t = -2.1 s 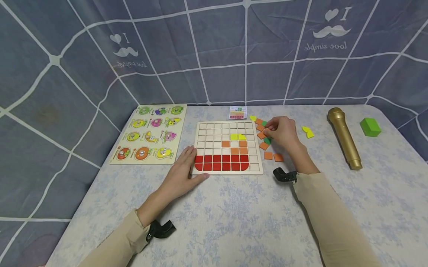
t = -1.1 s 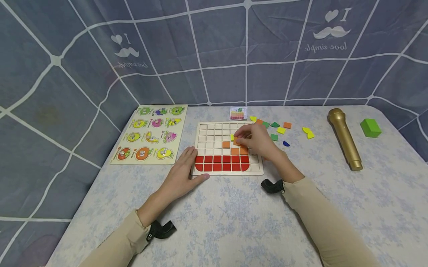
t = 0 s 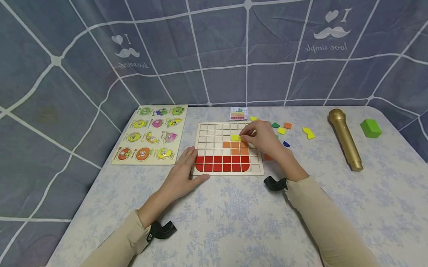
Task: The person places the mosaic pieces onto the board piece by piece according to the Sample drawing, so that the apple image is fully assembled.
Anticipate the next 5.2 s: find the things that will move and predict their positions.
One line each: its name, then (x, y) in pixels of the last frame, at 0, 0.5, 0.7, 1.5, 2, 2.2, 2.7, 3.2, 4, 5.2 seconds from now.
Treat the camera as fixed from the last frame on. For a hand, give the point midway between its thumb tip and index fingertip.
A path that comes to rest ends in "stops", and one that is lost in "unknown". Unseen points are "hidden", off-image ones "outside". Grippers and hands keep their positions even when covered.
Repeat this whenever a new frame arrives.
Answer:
orange square tile: (261, 136) (261, 136) (261, 136) (261, 134) (235, 142) (231, 145) (227, 152) stops
green square tile: (274, 138) (274, 138) (274, 138) (274, 138) (274, 138) (274, 138) (274, 138) (274, 138) (274, 137) (227, 133)
right hand: (239, 137) (258, 130) (258, 133) (258, 134) (232, 143) (227, 147) (223, 153) (252, 137) (272, 139) (224, 133)

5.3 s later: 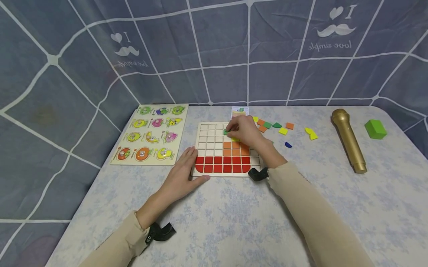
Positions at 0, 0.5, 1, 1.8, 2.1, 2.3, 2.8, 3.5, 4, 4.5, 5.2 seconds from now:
green square tile: (267, 125) (267, 125) (268, 125) (269, 124) (266, 121) (255, 123) (240, 130) (235, 127) stops
right hand: (224, 133) (226, 132) (253, 121) (269, 124) (264, 121) (255, 123) (238, 130) (233, 126) (249, 118) (257, 120) (256, 118)

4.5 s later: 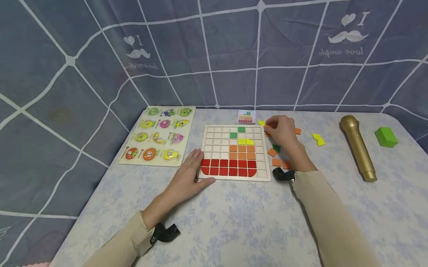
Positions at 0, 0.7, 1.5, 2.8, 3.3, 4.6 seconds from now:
orange square tile: (267, 127) (267, 124) (234, 143) (225, 148) stops
right hand: (264, 124) (263, 122) (229, 141) (234, 137) (263, 131) (264, 129)

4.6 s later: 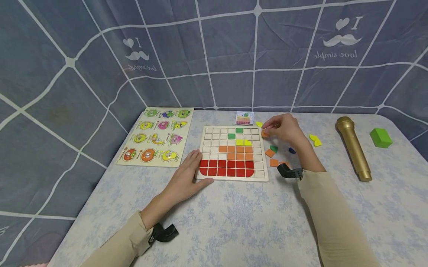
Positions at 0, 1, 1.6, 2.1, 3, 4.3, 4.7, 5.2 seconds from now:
orange square tile: (265, 133) (229, 151) (223, 155) stops
orange square tile: (270, 153) (270, 153) (270, 153) (270, 153) (270, 153) (271, 154) (266, 152) (236, 152)
right hand: (262, 130) (223, 147) (218, 152) (218, 153) (262, 149) (268, 155) (263, 153) (233, 155)

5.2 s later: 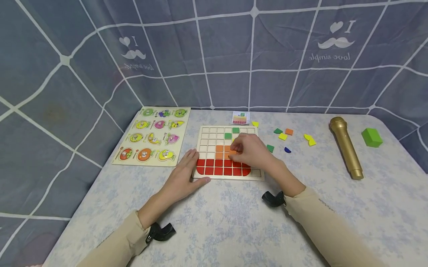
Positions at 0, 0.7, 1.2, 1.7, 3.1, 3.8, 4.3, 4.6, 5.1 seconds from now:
orange square tile: (232, 152) (211, 155) stops
orange square tile: (270, 163) (270, 163) (270, 163) hidden (269, 161) (269, 159) (253, 152) (239, 151) (220, 148)
right hand: (229, 155) (206, 155) (209, 152) (234, 150) (269, 163) (270, 161) (252, 155) (237, 152) (219, 150)

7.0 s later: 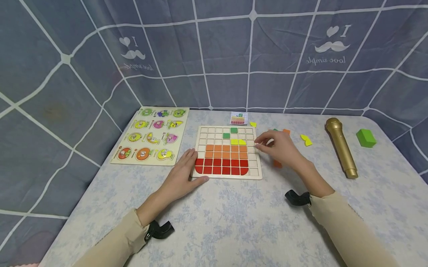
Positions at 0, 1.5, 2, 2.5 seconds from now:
right hand: (254, 145) (275, 165) stops

